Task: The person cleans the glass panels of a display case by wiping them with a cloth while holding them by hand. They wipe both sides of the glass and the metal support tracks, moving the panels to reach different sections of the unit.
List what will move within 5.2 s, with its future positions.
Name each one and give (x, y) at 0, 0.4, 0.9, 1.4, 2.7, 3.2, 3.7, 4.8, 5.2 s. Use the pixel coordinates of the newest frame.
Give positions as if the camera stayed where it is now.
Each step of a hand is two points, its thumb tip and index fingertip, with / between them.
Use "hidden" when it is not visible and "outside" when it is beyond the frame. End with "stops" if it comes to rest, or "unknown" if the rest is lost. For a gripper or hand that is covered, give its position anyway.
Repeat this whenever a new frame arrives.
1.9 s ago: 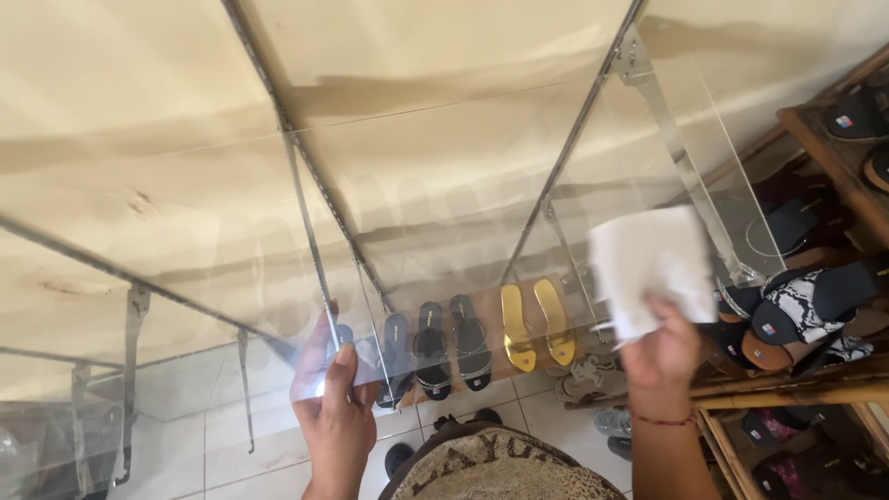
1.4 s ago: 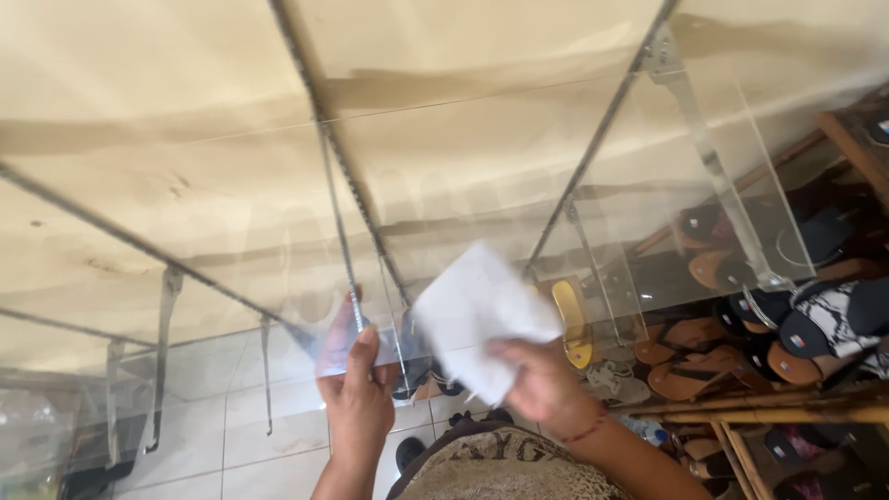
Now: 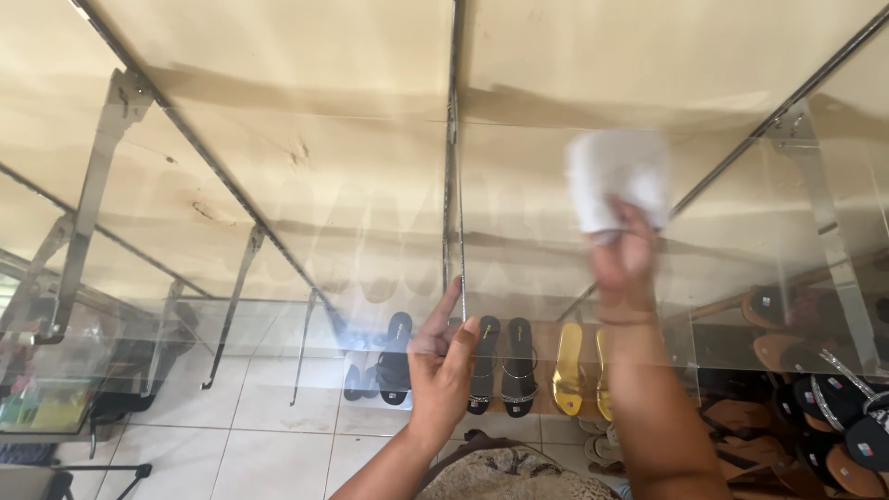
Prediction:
white cloth: (617, 178) (603, 219) (737, 267) (535, 338) (624, 196) (608, 340) (720, 343) (546, 283) (507, 319)
left hand: (473, 324)/(458, 282) (472, 326)/(456, 284) (470, 326)/(457, 286) (468, 326)/(454, 285) (474, 345)/(463, 307) (542, 316)/(515, 276) (383, 325)/(397, 299) (401, 378)/(431, 382) (477, 366)/(493, 386)
right hand: (622, 203)/(633, 168) (602, 239)/(599, 196) (728, 288)/(747, 239) (552, 370)/(534, 332) (624, 224)/(622, 189) (619, 400)/(607, 365) (718, 366)/(732, 319) (531, 320)/(502, 287) (506, 360)/(473, 332)

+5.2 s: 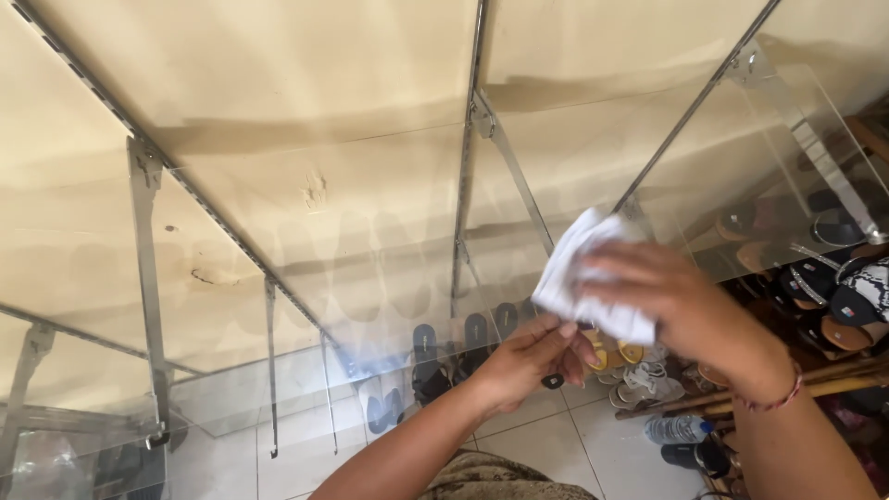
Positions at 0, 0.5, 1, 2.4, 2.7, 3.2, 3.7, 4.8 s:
white cloth: (594, 275) (524, 238) (452, 335) (328, 364) (520, 276) (511, 216) (494, 189) (379, 309)
left hand: (569, 329)/(585, 342) (523, 371)/(539, 340) outside/(293, 387) (199, 401)/(230, 369) (203, 405)/(229, 370) (212, 408)/(236, 379) (213, 410)/(235, 381) (210, 405)/(235, 374)
right hand: (602, 310)/(575, 294) (535, 270)/(501, 250) (442, 374)/(434, 347) (321, 375)/(313, 369) (501, 284)/(501, 252) (504, 238)/(483, 211) (521, 214)/(475, 183) (385, 336)/(360, 316)

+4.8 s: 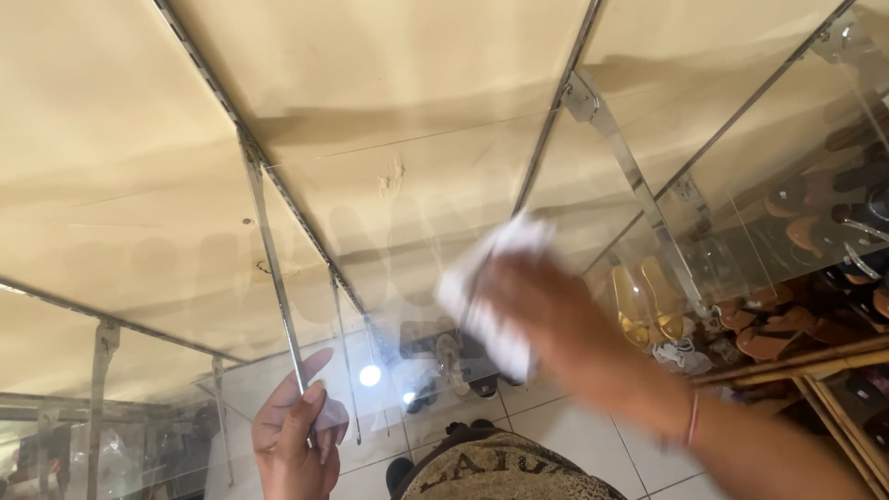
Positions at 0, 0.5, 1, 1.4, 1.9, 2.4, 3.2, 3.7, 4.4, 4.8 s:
white cloth: (496, 292) (579, 292) (626, 239) (509, 225) (435, 212) (455, 193) (599, 220) (633, 283) (493, 329) (499, 298)
left hand: (315, 389)/(327, 358) (311, 388)/(323, 356) (319, 382)/(331, 349) (314, 386)/(325, 352) (308, 388)/(319, 354) (312, 385)/(323, 352) (316, 383)/(328, 348) (318, 385)/(328, 351) (319, 382)/(330, 347) (280, 393)/(304, 345)
right hand: (502, 318)/(479, 299) (554, 305)/(545, 281) (605, 260)/(590, 223) (528, 251)/(488, 226) (460, 223)/(426, 211) (473, 207)/(442, 181) (602, 236)/(572, 206) (613, 298)/(598, 266) (472, 347)/(454, 329) (483, 324)/(473, 294)

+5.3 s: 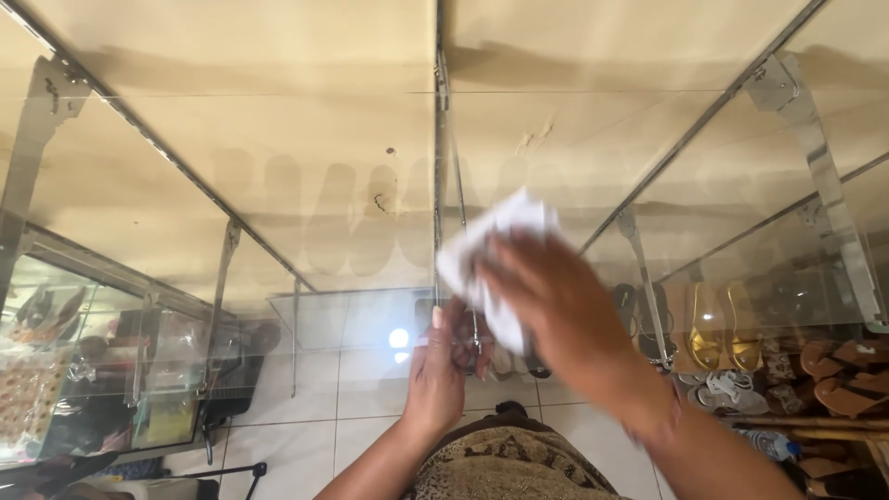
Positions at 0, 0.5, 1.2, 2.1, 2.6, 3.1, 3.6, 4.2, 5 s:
white cloth: (500, 264) (499, 263) (694, 240) (638, 198) (607, 280) (693, 226) (571, 131) (481, 119) (500, 139)
left hand: (438, 315)/(476, 288) (442, 316)/(481, 292) (483, 316)/(473, 282) (474, 315)/(475, 280) (472, 312)/(471, 280) (471, 316)/(468, 283) (478, 319)/(477, 285) stops
right hand: (513, 284)/(480, 265) (519, 290)/(474, 261) (687, 257)/(668, 220) (648, 225)/(621, 187) (635, 306)/(594, 260) (705, 249)/(675, 215) (580, 147)/(554, 117) (490, 142)/(463, 111) (515, 159)/(488, 127)

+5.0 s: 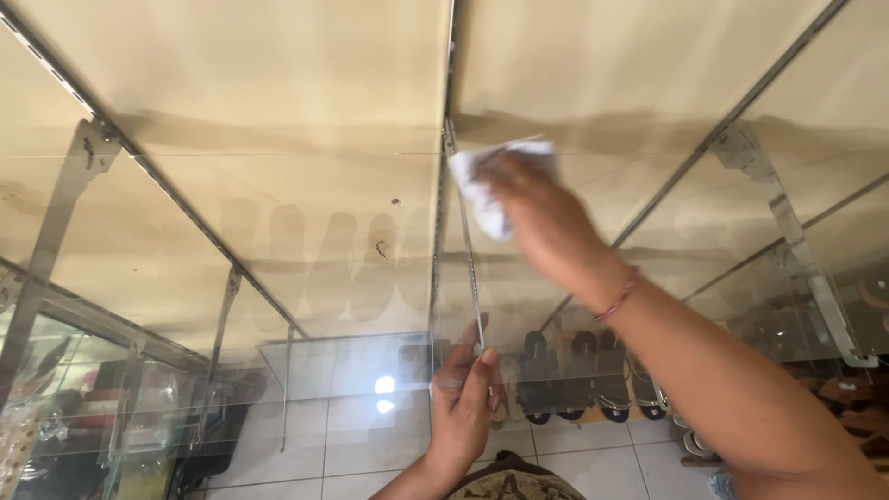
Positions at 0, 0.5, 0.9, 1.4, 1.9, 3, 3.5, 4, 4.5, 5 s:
white cloth: (501, 183) (596, 228) (546, 206) (667, 249) (526, 354) (766, 269) (615, 247) (502, 298) (740, 174) (746, 221)
left hand: (490, 353)/(484, 318) (485, 356)/(481, 321) (485, 359)/(482, 325) (482, 356)/(478, 319) (459, 356)/(481, 338) (466, 353)/(474, 323) (459, 355)/(470, 324) (463, 352)/(476, 326) (460, 353)/(466, 324) (454, 357)/(461, 325)
right hand: (516, 201)/(491, 173) (604, 248)/(579, 213) (551, 226)/(525, 183) (677, 270)/(652, 234) (525, 376)/(500, 351) (748, 297)/(741, 250) (602, 274)/(596, 245) (515, 324)/(480, 296) (730, 183)/(711, 161) (749, 245)/(722, 205)

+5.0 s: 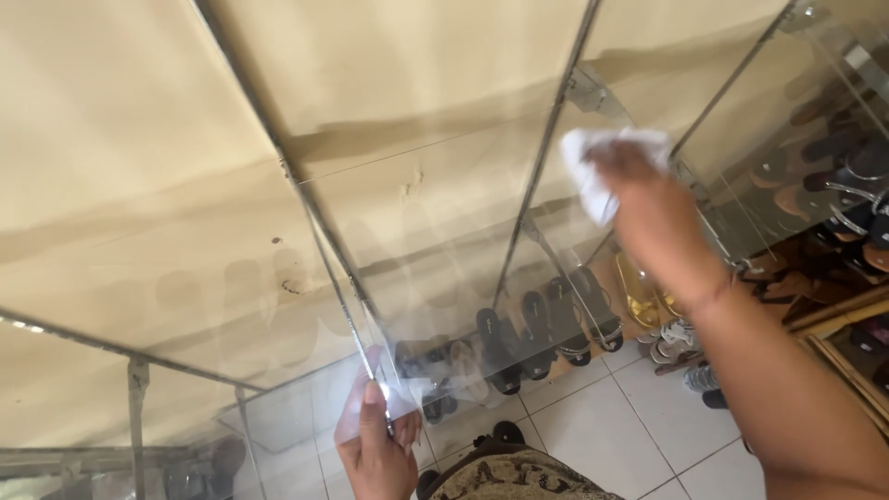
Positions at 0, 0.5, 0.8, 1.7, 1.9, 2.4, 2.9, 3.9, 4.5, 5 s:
white cloth: (613, 169) (621, 265) (665, 214) (682, 168) (739, 244) (522, 364) (622, 263) (589, 275) (429, 314) (535, 225)
left hand: (371, 389)/(377, 351) (368, 391)/(376, 349) (362, 398)/(372, 361) (350, 406)/(363, 366) (359, 405)/(370, 372) (376, 391)/(384, 352) (386, 387)/(390, 350) (376, 382)/(389, 344) (375, 382)/(388, 344) (375, 387)/(384, 351)
right hand: (623, 192)/(588, 160) (651, 288)/(594, 249) (691, 244)/(646, 205) (692, 193)/(654, 174) (787, 271)/(722, 250) (517, 393)/(501, 380) (605, 297)/(593, 255) (588, 307)/(563, 278) (432, 339)/(403, 321) (542, 238)/(520, 205)

